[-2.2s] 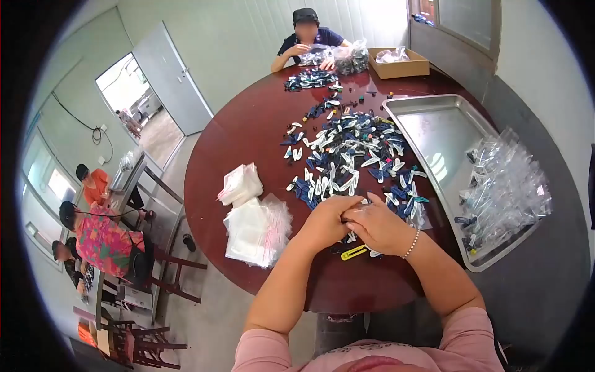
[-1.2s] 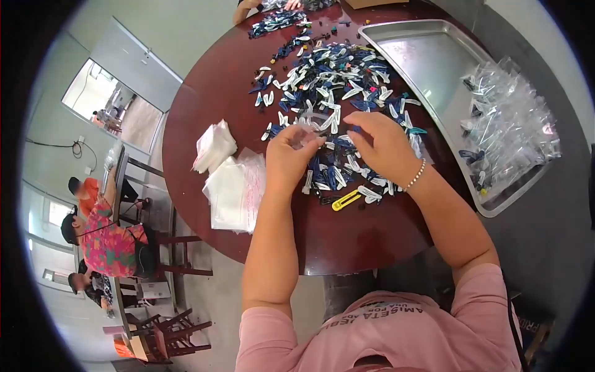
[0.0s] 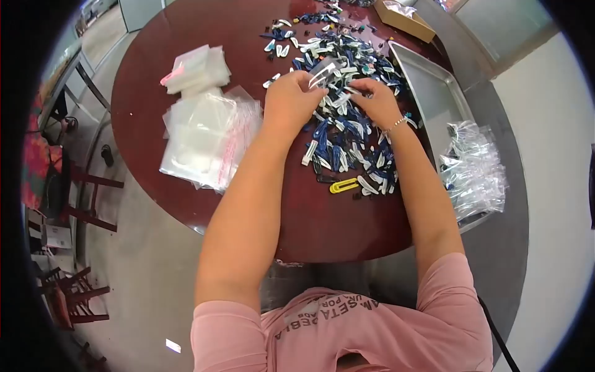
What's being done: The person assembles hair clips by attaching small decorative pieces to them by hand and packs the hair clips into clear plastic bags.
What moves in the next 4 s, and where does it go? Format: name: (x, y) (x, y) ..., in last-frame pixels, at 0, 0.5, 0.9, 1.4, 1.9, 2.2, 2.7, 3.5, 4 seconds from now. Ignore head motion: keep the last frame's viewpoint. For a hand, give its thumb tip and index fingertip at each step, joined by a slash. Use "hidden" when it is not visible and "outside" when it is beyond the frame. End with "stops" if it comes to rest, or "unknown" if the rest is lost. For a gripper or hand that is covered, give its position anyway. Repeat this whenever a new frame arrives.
small clear plastic bag: (323, 74) (333, 87) (335, 96) (337, 95) (336, 97) (336, 99) (341, 99) (349, 93) (350, 92)
left hand: (325, 93)/(313, 88) (334, 103)/(320, 92) (336, 111)/(326, 98) (344, 113)/(332, 99) (340, 114)/(330, 102) (343, 115)/(333, 102) (348, 118)/(339, 103) (363, 121)/(354, 108) (360, 118)/(350, 107)
right hand: (349, 97)/(352, 86) (380, 109)/(380, 102) (364, 111)/(358, 97) (374, 113)/(371, 106) (379, 112)/(375, 104) (374, 113)/(366, 107) (390, 101)/(390, 90) (393, 99)/(391, 92) (379, 119)/(379, 113)

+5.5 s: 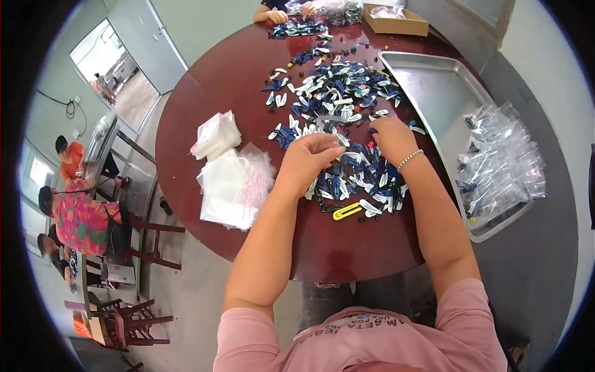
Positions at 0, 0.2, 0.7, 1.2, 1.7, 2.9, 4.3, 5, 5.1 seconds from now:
small clear plastic bag: (330, 129) (331, 130) (332, 130) (341, 136) (330, 131) (318, 126) (323, 130) (337, 137) (333, 135)
small pink decorative piece: (371, 145) (371, 145) (371, 145) (371, 145) (371, 145) hidden hidden (339, 142) (336, 155)
navy blue hair clip: (374, 130) (373, 131) (377, 121) (353, 131) (327, 144) hidden hidden hidden hidden
right hand: (376, 135)/(374, 129) (378, 135)/(375, 128) (379, 123)/(378, 120) (357, 124)/(354, 116) (373, 128)/(371, 125) (353, 136)/(352, 134) (365, 128)/(368, 127) (350, 129)/(348, 122) (358, 121)/(353, 108)

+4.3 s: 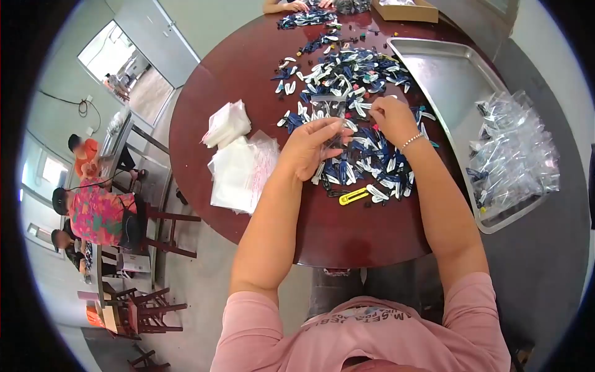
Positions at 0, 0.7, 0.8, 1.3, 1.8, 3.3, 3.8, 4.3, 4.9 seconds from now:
small clear plastic bag: (328, 114) (342, 120) (338, 119) (352, 106) (346, 103) (484, 183) (480, 180) (491, 176) (512, 174)
heap of filled clear bags: (513, 152) (513, 152) (513, 152) (513, 152) (513, 152) (513, 152) (522, 147) (521, 142) (522, 137)
small pink decorative piece: hidden (345, 127) (343, 140) (352, 127) hidden hidden hidden hidden hidden
left hand: (336, 123)/(342, 121) (349, 135)/(353, 129) (343, 127)/(350, 126) (335, 122)/(345, 122) (336, 129)/(340, 124) (341, 128)/(343, 127) (345, 132)/(346, 130) (348, 134)/(350, 133) (349, 134)/(351, 134)
right hand: (373, 113)/(376, 112) (353, 112)/(351, 105) (361, 105)/(357, 92) (366, 106)/(364, 110) (357, 106)/(355, 101) (486, 212)/(482, 192) (483, 208)/(480, 176) (486, 186)/(480, 160) (493, 147)/(490, 130)

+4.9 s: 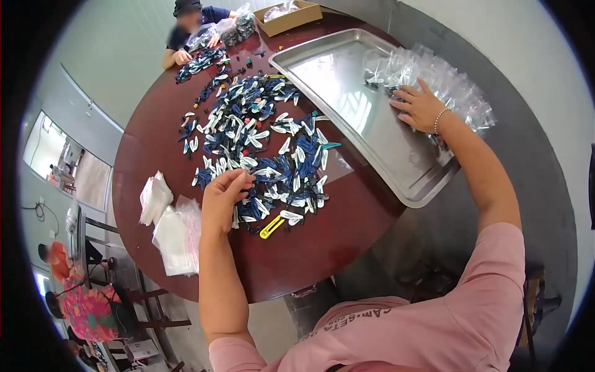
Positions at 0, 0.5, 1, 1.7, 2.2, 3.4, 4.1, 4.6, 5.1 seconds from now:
small clear plastic bag: (437, 132) (449, 143) stops
heap of filled clear bags: (435, 91) (436, 90) (441, 97) (444, 97) (427, 103) stops
left hand: (243, 174)/(247, 173) (246, 175)/(249, 172) (249, 175)/(250, 171) (251, 178)/(252, 173) (245, 175)/(245, 172) (205, 170)/(208, 167) (209, 245)/(199, 241) (209, 243)/(199, 244) (197, 243)/(195, 246)
right hand: (402, 117)/(393, 102) (374, 99)/(362, 88) (366, 70)/(366, 67) (383, 60)/(387, 60) (352, 49)/(355, 52) (254, 172)/(257, 164) (258, 170)/(254, 162) (258, 173)/(255, 168) (254, 182)/(251, 179)

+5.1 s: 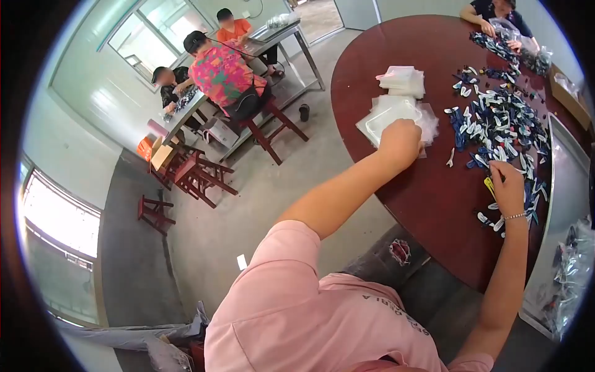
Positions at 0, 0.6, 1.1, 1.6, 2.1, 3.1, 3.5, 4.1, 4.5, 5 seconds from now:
small clear plastic bag: hidden hidden hidden hidden (433, 121) (460, 141) (495, 143) (491, 168) (505, 154) (502, 165)
left hand: (418, 142)/(413, 141) (428, 143)/(419, 142) (418, 153)/(418, 146) (422, 143)/(423, 139) (433, 140)/(429, 138) (452, 145)/(450, 139) (484, 142)/(480, 138) (496, 164)/(497, 165) (495, 153)/(493, 158) (494, 163)/(495, 163)
right hand: (495, 168)/(493, 163) (494, 167)/(493, 164) (492, 170)/(491, 166) (492, 172)/(491, 168) (493, 171)/(491, 167) (478, 171)/(479, 162) (507, 162)/(507, 155) (511, 163)/(507, 159) (534, 157)/(536, 146) (505, 165)/(508, 163)

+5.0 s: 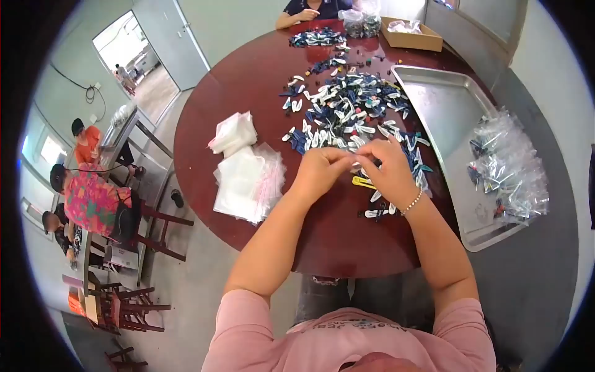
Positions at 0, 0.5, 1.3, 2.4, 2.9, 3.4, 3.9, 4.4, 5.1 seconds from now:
small clear plastic bag: (359, 160) (371, 154) (353, 166) (351, 156) (341, 134) (311, 119) (299, 114) (290, 116) (308, 124)
bunch of navy and white hair clips: (340, 148) (340, 148) (340, 148) (340, 148) (340, 148) (340, 148) (354, 135) (330, 144) (334, 159)
left hand: (350, 162)/(352, 161) (352, 168)/(357, 161) (343, 177)/(353, 155) (350, 172)/(348, 158) (345, 157)/(341, 145) (321, 134)/(316, 131) (311, 126)/(308, 125) (305, 126)/(301, 125) (319, 137)/(312, 133)
right hand: (362, 160)/(363, 156) (356, 169)/(353, 160) (346, 184)/(337, 173) (367, 165)/(366, 148) (400, 220)/(413, 193) (385, 157)/(393, 153) (331, 118)/(360, 98) (333, 151)/(332, 137) (354, 160)/(353, 150)

